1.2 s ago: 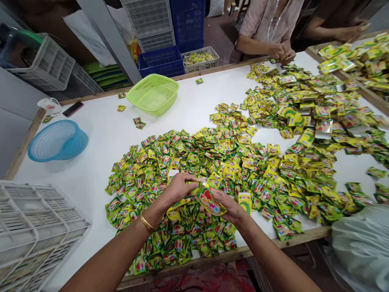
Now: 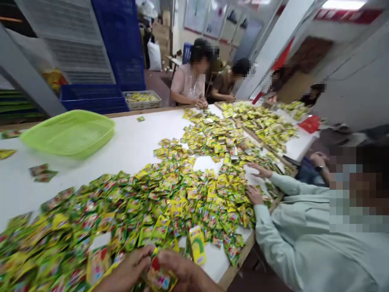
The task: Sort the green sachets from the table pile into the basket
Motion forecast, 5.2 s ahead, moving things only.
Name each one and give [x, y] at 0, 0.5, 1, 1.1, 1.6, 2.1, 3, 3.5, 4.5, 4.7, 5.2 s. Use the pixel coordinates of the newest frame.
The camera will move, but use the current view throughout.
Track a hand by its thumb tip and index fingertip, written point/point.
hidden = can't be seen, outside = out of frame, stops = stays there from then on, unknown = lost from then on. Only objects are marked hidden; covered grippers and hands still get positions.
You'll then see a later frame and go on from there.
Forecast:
small yellow carton: [112, 283] [112, 283] [112, 283] outside [181, 228] [180, 232] [149, 232] [145, 241] [150, 243] [145, 247] [149, 256]
green and yellow sachets: hidden hidden hidden hidden hidden [111, 213] [115, 228] [127, 229] [130, 240] hidden hidden
left hand: [157, 255]/[162, 252] [118, 246]/[126, 243] [84, 261]/[95, 254] [97, 249]/[107, 244] [142, 203]/[137, 201] [104, 228]/[116, 215] [116, 220]/[114, 216] [132, 227]/[130, 228] [132, 245]/[129, 235] [130, 250]/[134, 237] [152, 240]/[154, 238]
right hand: [162, 258]/[148, 277] [251, 132]/[239, 153] outside/[96, 277] [111, 290]/[99, 277] [173, 230]/[170, 233] [179, 246]/[182, 245] [142, 245]/[139, 223] [134, 253]/[139, 224] [136, 258]/[140, 225] [136, 262]/[138, 231] [141, 266]/[147, 233]

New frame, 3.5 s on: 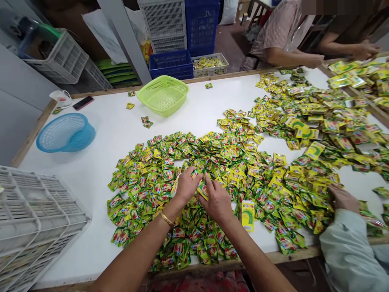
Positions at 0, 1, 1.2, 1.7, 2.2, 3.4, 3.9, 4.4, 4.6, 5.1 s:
small yellow carton: [202, 189] [209, 192] [205, 193] [207, 200] hidden hidden hidden hidden hidden hidden
small yellow carton: [176, 186] [176, 186] [176, 186] [176, 186] [184, 187] [230, 199] [215, 195] [214, 193] [210, 191] [203, 198]
green and yellow sachets: [196, 174] [203, 182] hidden hidden hidden hidden hidden hidden hidden hidden
green and yellow sachets: hidden hidden hidden hidden hidden [159, 151] [154, 167] [176, 192] [173, 191] [190, 181]
left hand: [200, 175]/[198, 174] [206, 185]/[202, 178] [201, 188]/[203, 182] [219, 190]/[216, 190] [186, 178]/[185, 178] [164, 151]/[162, 153] [157, 166]/[153, 168] [179, 195]/[179, 191] [174, 192]/[174, 189] [194, 182]/[192, 176]
right hand: [199, 192]/[205, 175] [205, 196]/[211, 175] [203, 198]/[207, 179] [202, 203]/[210, 184] [367, 101]/[367, 95] [228, 188]/[232, 188] [224, 185]/[229, 189] [223, 197]/[232, 199] [208, 201]/[216, 186] [203, 203]/[204, 185]

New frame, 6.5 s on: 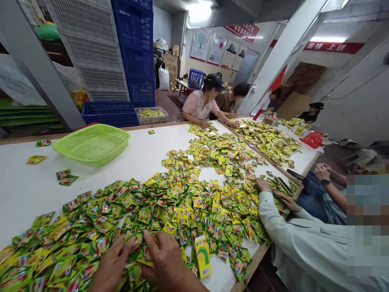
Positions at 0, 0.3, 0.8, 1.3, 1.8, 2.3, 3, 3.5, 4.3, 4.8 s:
small yellow carton: [146, 253] [145, 257] [147, 257] [145, 257] [149, 254] [158, 248] [197, 228] [222, 184] hidden hidden
small yellow carton: [203, 256] [203, 256] [203, 256] [203, 256] [203, 256] [203, 256] [203, 256] [203, 256] [195, 253] [175, 248]
green and yellow sachets: [132, 243] [130, 255] hidden hidden hidden hidden hidden hidden hidden hidden
yellow sachets: hidden hidden hidden hidden hidden hidden hidden [153, 221] [154, 242] [163, 252]
left hand: [137, 238]/[138, 242] [141, 252]/[141, 254] [143, 251]/[142, 260] [137, 252]/[138, 247] [139, 249]/[144, 249] [140, 261]/[155, 245] [166, 232]/[168, 225] [154, 221]/[152, 225] [151, 238]/[149, 240] [161, 242]/[155, 246]
right hand: [138, 272]/[142, 233] [139, 279]/[140, 238] [145, 264]/[147, 237] [142, 268]/[146, 236] [144, 266]/[151, 233] [155, 258]/[163, 229] [195, 225]/[199, 210] [219, 182]/[219, 182] [196, 249]/[191, 243] [169, 249]/[168, 235]

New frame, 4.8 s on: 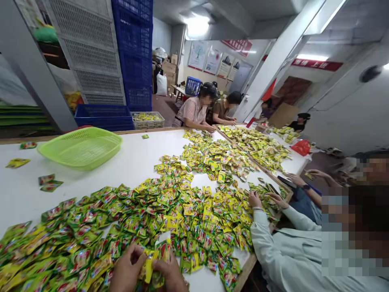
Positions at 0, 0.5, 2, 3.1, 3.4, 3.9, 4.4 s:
small yellow carton: [160, 260] [148, 268] [148, 277] [145, 274] [146, 278] [141, 267] [144, 265]
yellow sachets: [148, 264] hidden [139, 259] [141, 263] hidden hidden hidden
right hand: [153, 260]/[155, 245] [151, 273]/[147, 258] [150, 284]/[147, 250] [146, 286]/[146, 255] [144, 291]/[145, 258] [141, 275]/[142, 241] [144, 272]/[144, 238]

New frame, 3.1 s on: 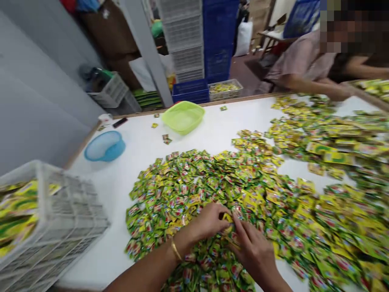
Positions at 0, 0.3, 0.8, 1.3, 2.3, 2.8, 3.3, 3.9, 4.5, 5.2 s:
small yellow carton: [233, 228] [233, 230] [229, 220] [231, 221] hidden hidden hidden hidden hidden hidden
small yellow carton: hidden hidden hidden hidden hidden hidden [315, 147] [285, 175] [277, 188] [275, 196]
yellow sachets: hidden hidden hidden hidden hidden [242, 173] [240, 184] [249, 181] [267, 170] [262, 179]
left hand: [228, 223]/[234, 225] [232, 224]/[231, 224] [225, 218]/[223, 220] [228, 220]/[227, 228] [277, 199]/[280, 201] [247, 174]/[243, 174] [244, 181]/[235, 183] [253, 179]/[244, 181] [269, 167]/[262, 165] [273, 179]/[261, 175]
right hand: [231, 236]/[234, 214] [230, 238]/[233, 216] [227, 225]/[230, 202] [228, 224]/[232, 201] unknown

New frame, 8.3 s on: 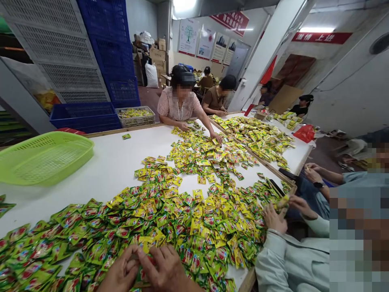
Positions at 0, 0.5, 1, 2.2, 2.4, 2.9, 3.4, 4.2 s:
small yellow carton: [145, 264] [211, 170] hidden hidden hidden hidden hidden hidden
small yellow carton: hidden hidden [201, 162] [179, 212] [182, 210] [186, 208] [169, 218] [152, 257]
green and yellow sachets: hidden hidden hidden hidden hidden [174, 189] [162, 203] hidden
right hand: [135, 288]/[138, 251] [205, 174]/[209, 168] [205, 166]/[202, 159] [180, 221]/[180, 203] [185, 217]/[183, 202] [185, 215]/[187, 200] [167, 224]/[168, 203] [147, 268]/[148, 238]

